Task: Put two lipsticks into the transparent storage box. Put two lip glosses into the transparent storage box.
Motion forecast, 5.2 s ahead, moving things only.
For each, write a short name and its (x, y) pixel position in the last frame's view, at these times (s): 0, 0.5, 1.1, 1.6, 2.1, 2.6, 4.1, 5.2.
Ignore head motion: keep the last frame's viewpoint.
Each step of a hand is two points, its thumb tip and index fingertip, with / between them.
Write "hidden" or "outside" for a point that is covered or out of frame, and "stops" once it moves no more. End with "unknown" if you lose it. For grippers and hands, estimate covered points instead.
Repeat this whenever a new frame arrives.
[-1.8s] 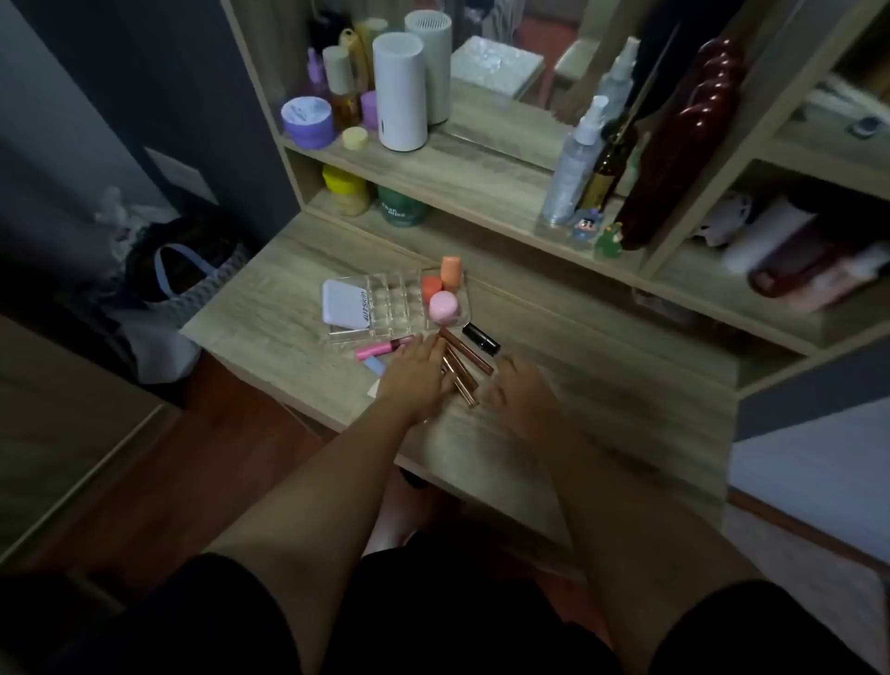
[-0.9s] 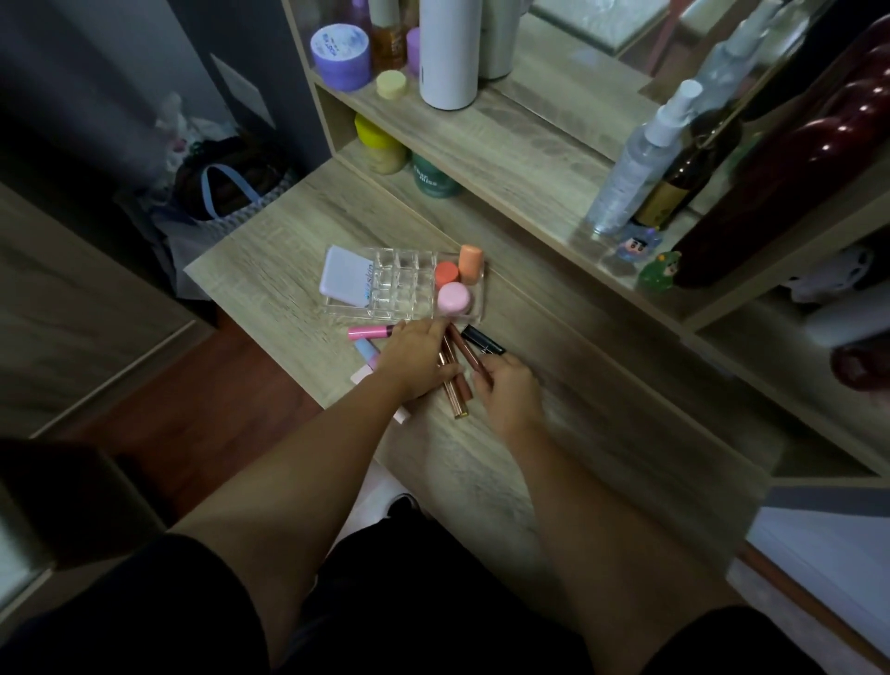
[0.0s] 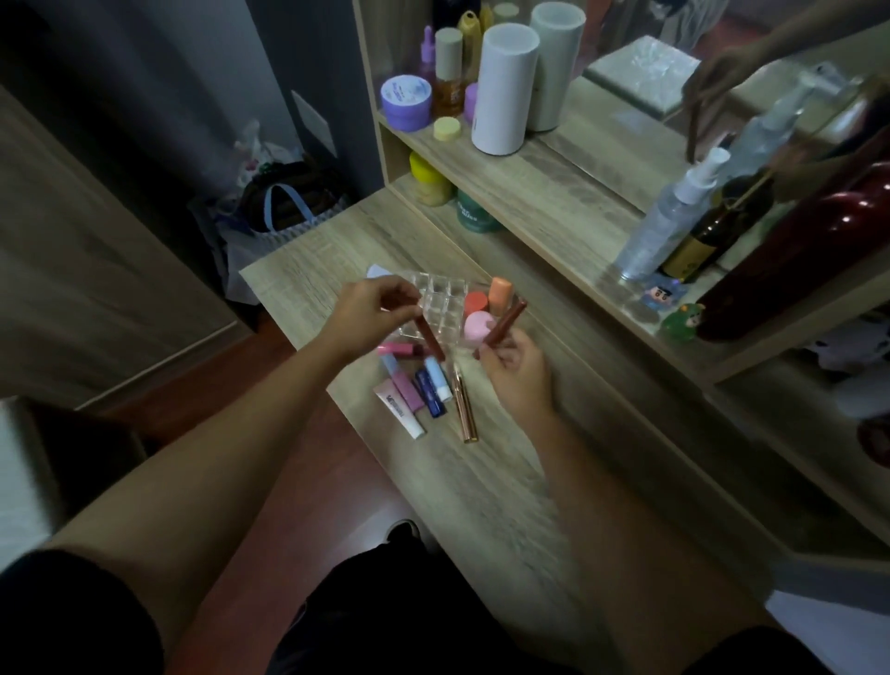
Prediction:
slim rose-brown lipstick: (505, 322) (453, 262) (446, 278) (441, 269) stops
slim brown lipstick: (428, 335) (406, 259) (418, 273) (419, 274) (419, 274) (419, 266) stops
purple lip gloss with blue cap: (402, 381) (402, 381) (402, 381) (402, 381) (402, 381) (402, 381) (395, 287) (413, 289)
gold lip gloss with silver cap: (463, 404) (463, 404) (463, 404) (463, 404) (463, 404) (463, 404) (470, 269) (460, 274)
left hand: (417, 312)/(417, 299) (392, 241)/(392, 228) (414, 267)/(419, 249) (416, 267)/(420, 252) (416, 268)/(419, 246) (393, 351)/(383, 358) (376, 269)/(383, 270) (418, 289)/(409, 282)
right hand: (479, 347)/(488, 325) (446, 282)/(449, 275) (435, 287)/(442, 276) (438, 286)/(441, 269) (439, 286)/(446, 261) (457, 368)/(458, 363) (475, 271)/(485, 250) (462, 276)/(464, 256)

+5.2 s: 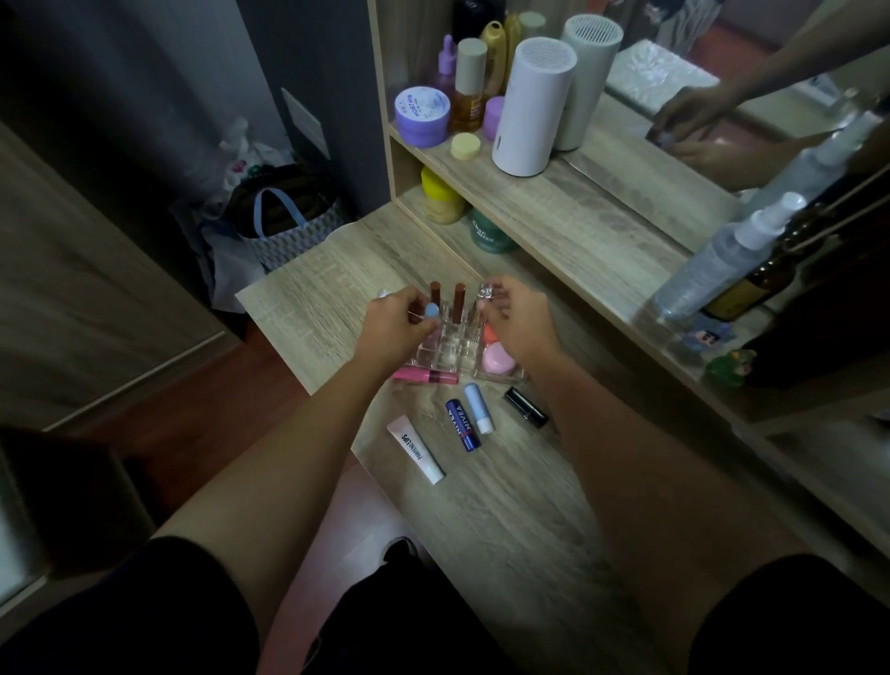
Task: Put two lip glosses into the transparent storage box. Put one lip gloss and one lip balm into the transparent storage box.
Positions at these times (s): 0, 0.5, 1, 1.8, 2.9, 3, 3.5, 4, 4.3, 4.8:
hot pink lip gloss: (424, 376) (424, 376) (424, 376) (398, 380) (430, 331) (432, 333) (447, 331) (448, 342) (450, 341) (452, 334)
pale pink lip balm squeeze tube: (414, 448) (414, 448) (414, 448) (409, 445) (492, 330) (490, 329) (478, 335) stops
left hand: (436, 321)/(426, 313) (437, 320)/(427, 309) (397, 359)/(397, 353) (387, 393)/(383, 376) (426, 326)/(433, 315) (434, 326)/(440, 314) (450, 328)/(450, 311) (456, 321)/(453, 311) (459, 315)/(451, 305) (452, 324)/(446, 306)
right hand: (484, 307)/(485, 284) (482, 312)/(484, 286) (462, 374)/(466, 368) (413, 456)/(420, 429) (493, 338)/(493, 333) (490, 339)/(490, 336) (482, 341)/(481, 337) (484, 338)/(483, 330) (484, 340)/(481, 332) (491, 348)/(491, 331)

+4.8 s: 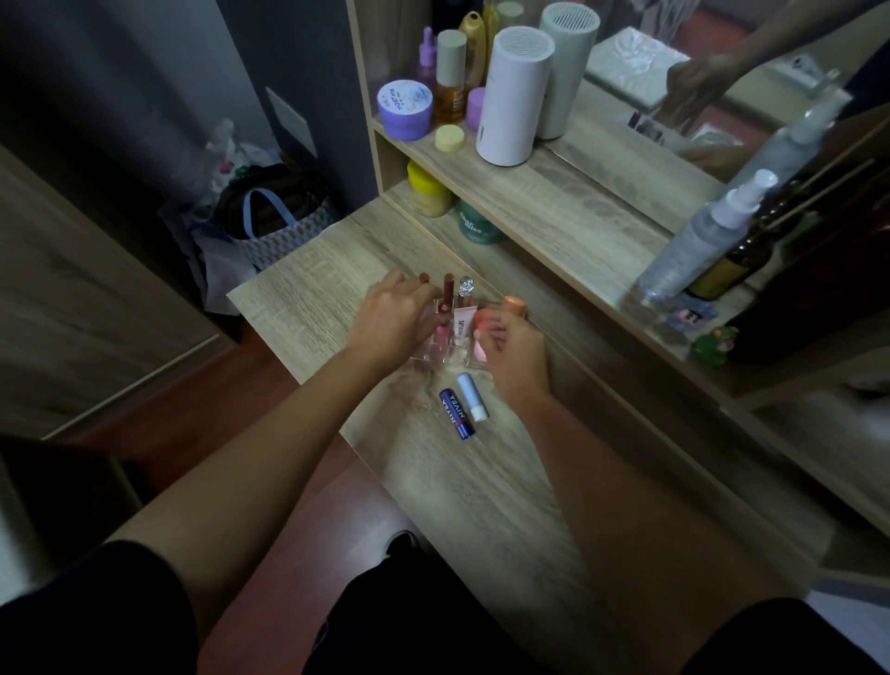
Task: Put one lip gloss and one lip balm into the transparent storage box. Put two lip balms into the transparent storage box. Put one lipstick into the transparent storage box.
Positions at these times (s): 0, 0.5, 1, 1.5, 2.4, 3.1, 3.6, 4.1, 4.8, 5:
dark blue lip balm: (456, 413) (459, 420) (432, 403) (409, 329) (418, 336) stops
light blue lip balm: (471, 397) (470, 394) (466, 389) (446, 334) (436, 341) stops
black lipstick: (513, 397) (513, 397) (513, 397) (513, 397) (513, 397) (513, 392) (484, 370) (470, 344) (461, 344) (458, 346)
left hand: (441, 314)/(435, 296) (455, 387)/(440, 398) (421, 378)/(423, 382) (402, 327)/(402, 312) (415, 342)/(414, 324) (441, 430)/(432, 395) stops
right hand: (482, 337)/(481, 319) (470, 401)/(478, 390) (468, 395)/(468, 382) (442, 346)/(449, 328) (436, 350)/(440, 334) (506, 399)/(520, 376) (484, 372)/(491, 346) (475, 354)/(481, 329) (467, 357)/(468, 331) (461, 358)/(464, 336)

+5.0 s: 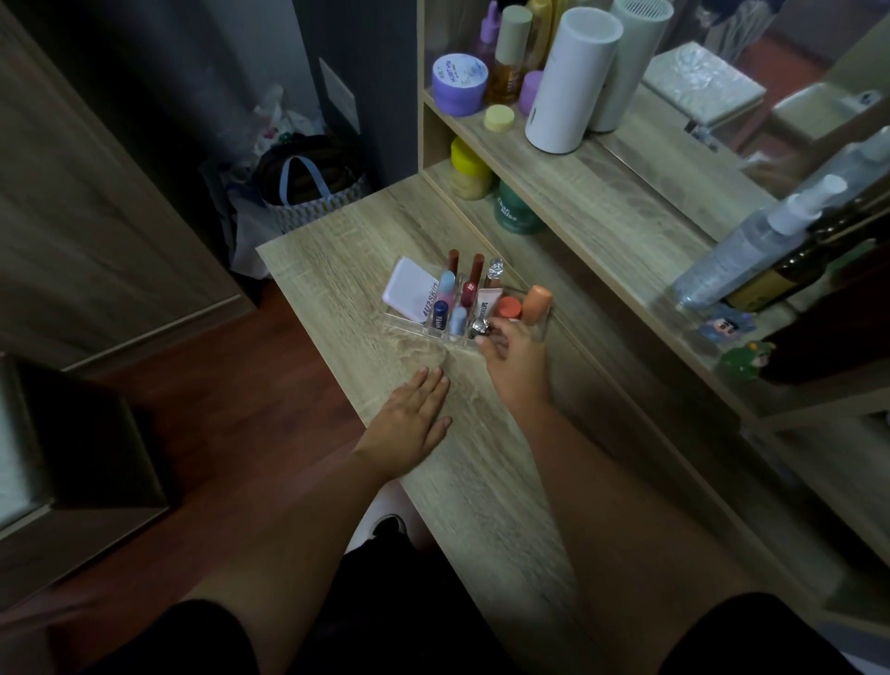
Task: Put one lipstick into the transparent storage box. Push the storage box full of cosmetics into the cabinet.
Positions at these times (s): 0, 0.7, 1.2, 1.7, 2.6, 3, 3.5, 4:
slim rose-brown lipstick: (477, 269) (477, 269) (477, 269) (477, 269) (516, 304) (590, 375) (676, 441) (695, 436)
slim brown lipstick: (453, 262) (453, 262) (453, 262) (453, 262) (493, 291) (571, 357) (656, 418) (677, 415)
purple lip gloss with blue cap: (446, 285) (446, 285) (446, 285) (446, 285) (483, 315) (551, 376) (633, 435) (652, 430)
gold lip gloss with silver cap: (495, 273) (495, 273) (495, 273) (495, 273) (534, 314) (609, 390) (693, 461) (713, 457)
hot pink lip gloss: (469, 295) (469, 295) (469, 295) (469, 295) (503, 330) (569, 396) (647, 458) (666, 453)
pale pink lip balm squeeze tube: (488, 301) (488, 301) (488, 301) (488, 301) (520, 339) (586, 410) (664, 474) (682, 469)
dark blue lip balm: (439, 315) (439, 315) (439, 315) (439, 315) (469, 342) (530, 398) (600, 451) (619, 447)
light blue lip balm: (458, 322) (458, 322) (458, 322) (458, 322) (487, 352) (545, 412) (614, 469) (632, 466)
black lipstick: (478, 328) (478, 327) (478, 327) (478, 327) (505, 364) (561, 428) (630, 484) (648, 480)
transparent cosmetics storage box: (466, 310) (466, 310) (466, 310) (463, 312) (493, 342) (554, 403) (625, 462) (644, 458)
left hand: (447, 417)/(442, 375) (446, 418)/(442, 378) (445, 410)/(440, 371) (383, 326)/(360, 295) (430, 338)/(442, 303) (487, 380)/(508, 344) (553, 418)/(583, 387) (578, 416)/(598, 379)
right hand: (480, 341)/(485, 320) (484, 336)/(484, 323) (484, 341)/(489, 324) (490, 356)/(550, 321) (515, 394)/(574, 359) (572, 463)/(640, 451) (639, 524)/(688, 518) (653, 525)/(708, 516)

